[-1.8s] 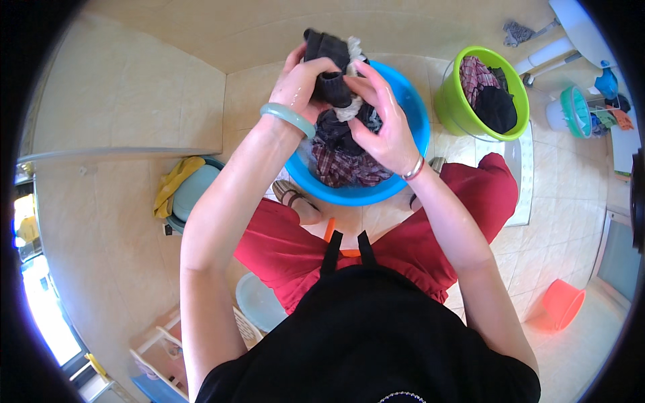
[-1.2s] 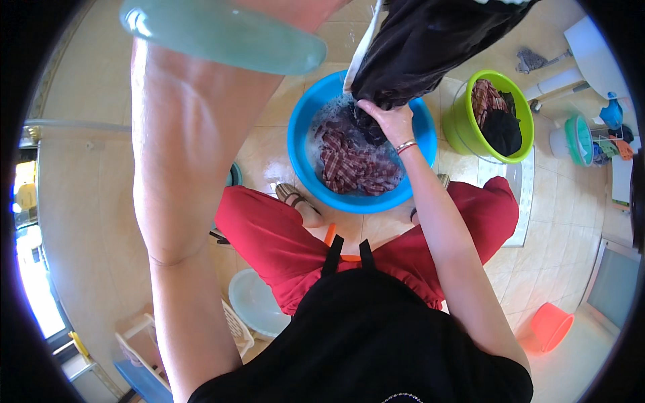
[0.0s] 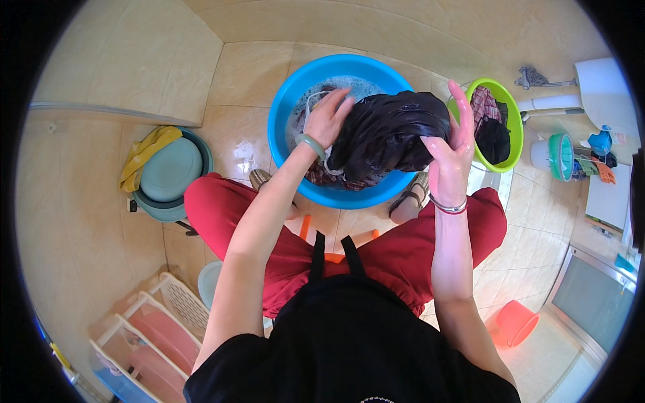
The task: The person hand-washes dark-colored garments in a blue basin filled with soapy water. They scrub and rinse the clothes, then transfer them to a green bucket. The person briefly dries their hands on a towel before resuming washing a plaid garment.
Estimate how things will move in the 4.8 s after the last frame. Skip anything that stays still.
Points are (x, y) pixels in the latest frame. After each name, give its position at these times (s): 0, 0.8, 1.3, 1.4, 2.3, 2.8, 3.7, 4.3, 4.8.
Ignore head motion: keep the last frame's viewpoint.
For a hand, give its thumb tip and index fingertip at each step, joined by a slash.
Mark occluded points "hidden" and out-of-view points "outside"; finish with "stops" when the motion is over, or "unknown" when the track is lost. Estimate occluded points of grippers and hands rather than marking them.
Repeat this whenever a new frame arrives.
black garment with white lace trim: (383, 131) (376, 127) (386, 130) (382, 132) (377, 138) (356, 141) (357, 152) (373, 157) (369, 154)
left hand: (356, 108)/(353, 91) (393, 132)/(397, 118) (413, 139)/(414, 131) (415, 142)/(417, 129) (395, 161)/(393, 157) (402, 149)/(392, 136) (343, 136)/(366, 143) (356, 154)/(371, 150) (370, 161)/(357, 156)
right hand: (429, 134)/(454, 86) (413, 102)/(415, 66) (382, 103)/(373, 72) (380, 106)/(372, 84) (388, 103)/(370, 74) (383, 86)/(374, 97) (405, 137)/(393, 155) (382, 131)/(366, 122) (370, 127)/(375, 126)

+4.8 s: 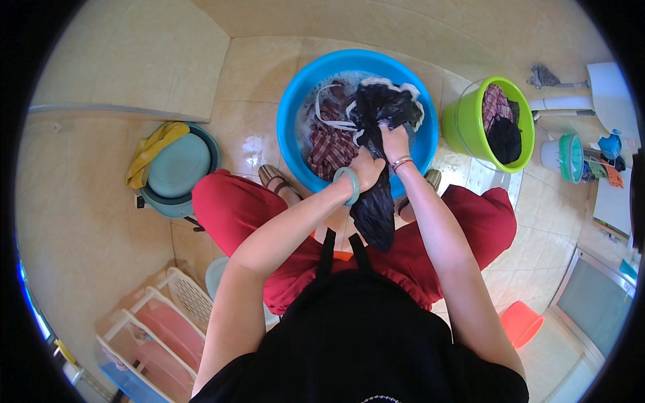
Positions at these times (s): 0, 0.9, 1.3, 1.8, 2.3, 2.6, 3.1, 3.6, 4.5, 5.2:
black garment with white lace trim: (378, 151) (356, 168) (358, 183) (356, 188) (350, 194) (341, 195) (346, 181) (353, 174) (347, 199) (355, 200)
left hand: (379, 159)/(366, 153) (372, 131)/(377, 143) (378, 143)/(389, 150) (379, 157)/(377, 148) (398, 142)/(398, 136) (395, 145)/(403, 155) (370, 119)/(394, 130) (370, 115)/(393, 122) (421, 163)/(418, 148) (409, 172)/(399, 162)
right hand: (379, 123)/(384, 122) (395, 159)/(389, 152) (425, 125)/(398, 114) (380, 130)/(382, 121) (380, 124)/(393, 102) (378, 109)/(382, 111) (409, 119)/(396, 121) (410, 148)/(401, 139) (392, 106)/(380, 117) (378, 101)/(383, 122)

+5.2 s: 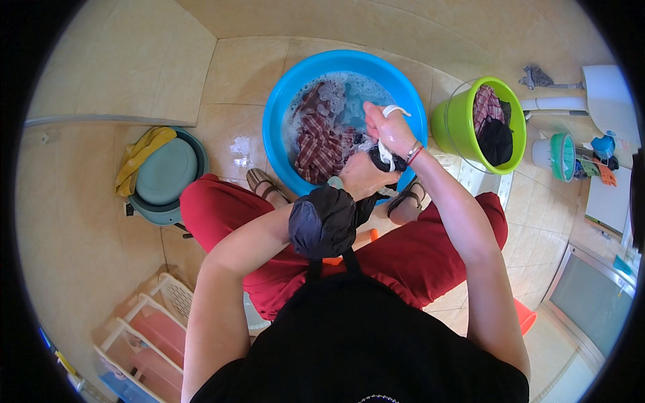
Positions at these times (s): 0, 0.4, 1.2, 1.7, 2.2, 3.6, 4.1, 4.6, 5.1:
black garment with white lace trim: (341, 207) (324, 199) (332, 156) (392, 151) (385, 159) (503, 130) (492, 120) stops
left hand: (395, 177)/(385, 166) (386, 156)/(383, 140) (351, 129)/(370, 137) (318, 150)/(303, 162) (337, 143)/(360, 136) (502, 127)/(499, 95) (489, 134)/(495, 119) (357, 133)/(358, 105) (326, 162)/(323, 143)
right hand: (363, 105)/(369, 127) (389, 90)/(379, 87) (347, 192)/(372, 137) (437, 149)/(417, 135) (439, 159)/(420, 145) (493, 139)/(519, 143) (480, 135)/(497, 130) (366, 129)/(377, 102) (330, 163)/(336, 145)

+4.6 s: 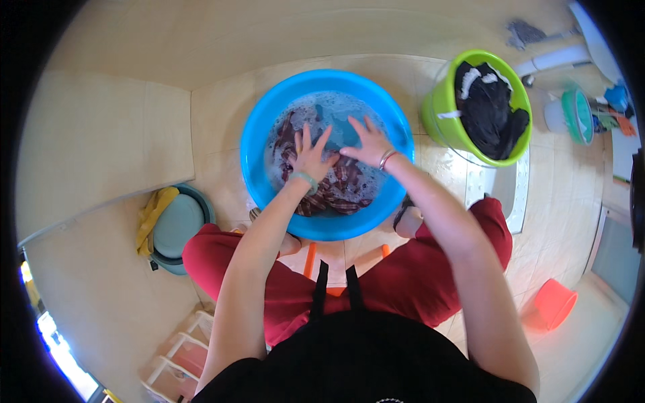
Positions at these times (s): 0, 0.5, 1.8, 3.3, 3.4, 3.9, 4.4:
maroon plaid garment: (324, 176) (320, 178) (319, 166) (245, 252) stops
left hand: (337, 158)/(331, 128) (322, 187)/(316, 168) (313, 175)/(314, 171) (157, 382)/(145, 373) (170, 394)/(158, 385) (183, 398)/(175, 391) (176, 375)/(173, 374)
right hand: (344, 153)/(351, 118) (327, 188)/(330, 168) (345, 152)/(338, 150) (123, 338)/(125, 348) (133, 355)/(137, 364) (151, 369)/(159, 376) (151, 360)/(160, 364)

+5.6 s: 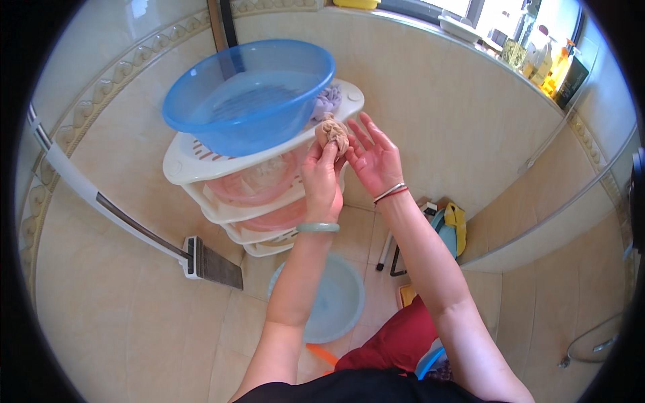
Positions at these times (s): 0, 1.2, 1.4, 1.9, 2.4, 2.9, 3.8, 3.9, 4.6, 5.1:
maroon plaid garment: (471, 365) (471, 365) (471, 365) (471, 365) (471, 365) (471, 365) (447, 368) (448, 368) (458, 378) (501, 391)
small beige cloth: (332, 135) (347, 153) (385, 172) (505, 326) (468, 380) (455, 385) stops
small lavender cloth: (326, 101) (358, 120) (395, 140) (520, 316) (472, 384) (462, 391) hidden hidden hidden hidden
left hand: (332, 143)/(334, 131) (333, 124)/(347, 126) (376, 140)/(383, 141) (509, 303)/(510, 309) (472, 369)/(470, 376) (467, 381)/(471, 372) (437, 386)/(443, 381) (436, 386)/(441, 382) (456, 379)/(456, 380) (492, 376)/(490, 376)
right hand: (374, 127)/(362, 115) (365, 136)/(366, 126) (396, 159)/(400, 149) (512, 324)/(516, 321) (464, 387)/(463, 387) (452, 386)/(463, 389) (443, 388)/(451, 386) (450, 385)/(459, 383) (414, 390)/(422, 383) (467, 394)/(468, 390)

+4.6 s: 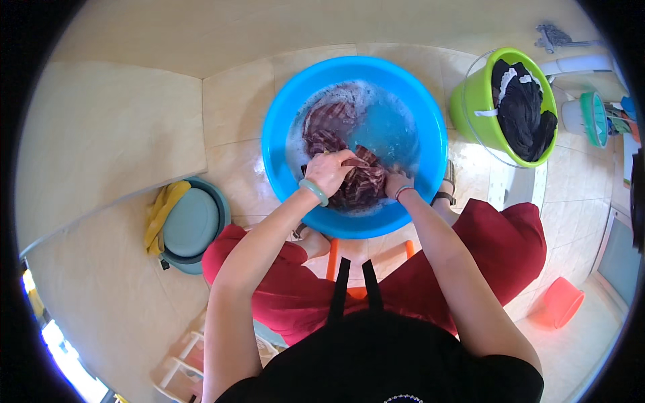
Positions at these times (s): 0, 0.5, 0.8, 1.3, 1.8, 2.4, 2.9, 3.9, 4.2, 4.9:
maroon plaid garment: (348, 163) (340, 161) (353, 142) (350, 142) (345, 152) (343, 149) (379, 146) (360, 144) (342, 155) (348, 146)
left hand: (351, 164)/(354, 160) (327, 126)/(330, 122) (315, 147)/(318, 141) (377, 170)/(368, 158) (331, 122)/(340, 126) (336, 102)/(341, 103) (358, 142)/(338, 114) (327, 93)/(341, 98) (365, 126)/(383, 132) (338, 125)/(348, 134)
right hand: (387, 184)/(380, 166) (377, 159)/(370, 148) (405, 116)/(391, 107) (438, 93)/(391, 95) (374, 149)/(369, 139) (378, 124)/(375, 131) (454, 114)/(436, 109) (384, 150)/(388, 122) (377, 112)/(379, 131) (327, 159)/(334, 164)

